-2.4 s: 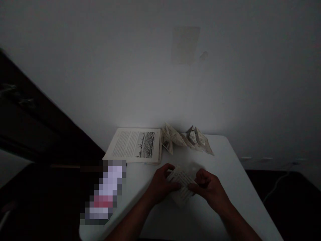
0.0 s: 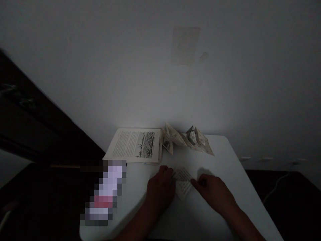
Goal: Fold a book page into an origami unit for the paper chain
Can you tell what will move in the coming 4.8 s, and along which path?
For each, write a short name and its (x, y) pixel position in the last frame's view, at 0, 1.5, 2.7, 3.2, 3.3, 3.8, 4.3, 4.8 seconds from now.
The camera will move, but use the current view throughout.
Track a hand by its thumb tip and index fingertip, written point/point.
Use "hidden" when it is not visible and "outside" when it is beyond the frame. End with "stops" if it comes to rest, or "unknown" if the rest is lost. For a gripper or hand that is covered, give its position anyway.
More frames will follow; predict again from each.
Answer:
left hand: (172, 180)/(174, 172) (173, 188)/(182, 177) (184, 201)/(182, 181) (179, 181)/(184, 176) (179, 179)/(185, 178) (174, 193)/(179, 192) (173, 192)/(177, 190) (168, 181)/(169, 172)
right hand: (193, 181)/(199, 189) (190, 185)/(180, 176) (190, 181)/(191, 176) (193, 177)/(191, 166) (191, 178)/(190, 166) (191, 178)/(188, 169) (196, 195)/(189, 190) (191, 180)/(190, 182)

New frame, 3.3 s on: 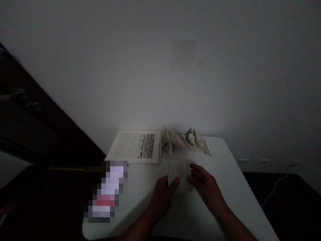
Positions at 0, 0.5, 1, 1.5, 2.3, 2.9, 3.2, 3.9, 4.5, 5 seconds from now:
folded printed book page: (181, 177) (182, 184) (182, 182) (179, 178) (178, 177) (178, 177) (178, 177) (178, 176) (179, 176) (179, 170)
left hand: (178, 178)/(183, 177) (173, 192)/(179, 191) (173, 191)/(176, 190) (168, 181)/(169, 172) (166, 182)/(170, 177) (167, 182)/(175, 172) (167, 182)/(175, 172) (172, 178)/(173, 177) (177, 177)/(178, 173) (176, 167)/(175, 172)
right hand: (190, 177)/(188, 166) (189, 177)/(187, 169) (194, 194)/(187, 189) (189, 180)/(189, 182) (189, 178)/(189, 181) (189, 179)/(182, 172) (184, 179)/(182, 172) (182, 180)/(182, 171) (182, 182)/(181, 178) (187, 176)/(189, 163)

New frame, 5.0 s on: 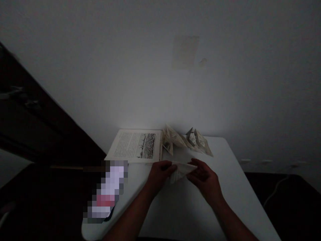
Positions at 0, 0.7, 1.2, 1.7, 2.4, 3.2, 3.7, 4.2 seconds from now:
folded printed book page: (181, 171) (183, 179) (183, 176) (179, 171) (177, 168) (185, 178) (187, 182) (188, 185)
left hand: (177, 167)/(176, 172) (178, 173)/(177, 180) (177, 170)/(177, 178) (174, 167)/(175, 175) (170, 164)/(171, 170) (179, 174)/(178, 181) (181, 175)/(181, 184) (183, 178)/(182, 187)
right hand: (188, 177)/(190, 164) (188, 180)/(186, 183) (186, 179)/(186, 189) (184, 181)/(184, 191) (182, 183)/(183, 191) (189, 177)/(191, 189) (191, 175)/(194, 186) (195, 171)/(197, 182)

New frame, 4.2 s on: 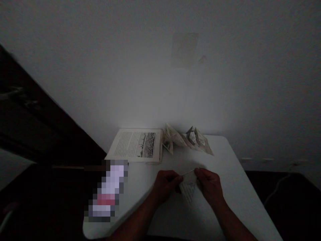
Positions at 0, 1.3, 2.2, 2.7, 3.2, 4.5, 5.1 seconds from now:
folded printed book page: (188, 184) (187, 179) (186, 179) (185, 178) (183, 174) (188, 183) (183, 174)
left hand: (183, 177)/(182, 186) (177, 171)/(179, 181) (178, 170)/(178, 180) (178, 170)/(177, 172) (186, 182)/(180, 167) (178, 172)/(181, 173) (172, 166)/(175, 168)
right hand: (195, 170)/(197, 180) (190, 178)/(193, 186) (192, 176)/(189, 179) (190, 178)/(187, 184) (190, 179)/(189, 180) unknown

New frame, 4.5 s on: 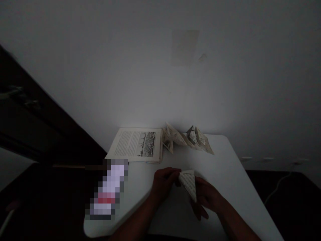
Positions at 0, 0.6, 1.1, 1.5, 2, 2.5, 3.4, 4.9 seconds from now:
folded printed book page: (189, 182) (183, 173) (183, 169) (183, 171) (183, 174) (186, 178) (184, 175) (183, 181)
left hand: (178, 172)/(182, 173) (172, 165)/(175, 168) (177, 170)/(178, 168) (181, 174)/(182, 173) (183, 177)/(182, 175) (180, 174)/(184, 174) (185, 183)/(184, 173) (183, 171)/(179, 183)

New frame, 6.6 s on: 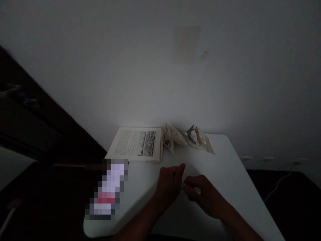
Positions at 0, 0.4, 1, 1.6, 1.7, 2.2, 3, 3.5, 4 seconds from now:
folded printed book page: (183, 185) (181, 189) (181, 187) (181, 177) (183, 178) (189, 176) (186, 188) (184, 187) (185, 182)
left hand: (184, 165)/(175, 181) (189, 169)/(181, 186) (183, 165)/(177, 182) (188, 189)/(183, 168) (189, 193)/(185, 167) (186, 189)/(183, 161) (185, 180)/(186, 186) (183, 175)/(183, 181) (178, 169)/(177, 176)
right hand: (184, 188)/(190, 201) (182, 194)/(190, 211) (183, 192)/(188, 207) (188, 184)/(183, 178) (190, 181)/(184, 177) (196, 178)/(191, 183) (192, 192)/(183, 186) (186, 180)/(187, 189) (192, 173)/(191, 180)

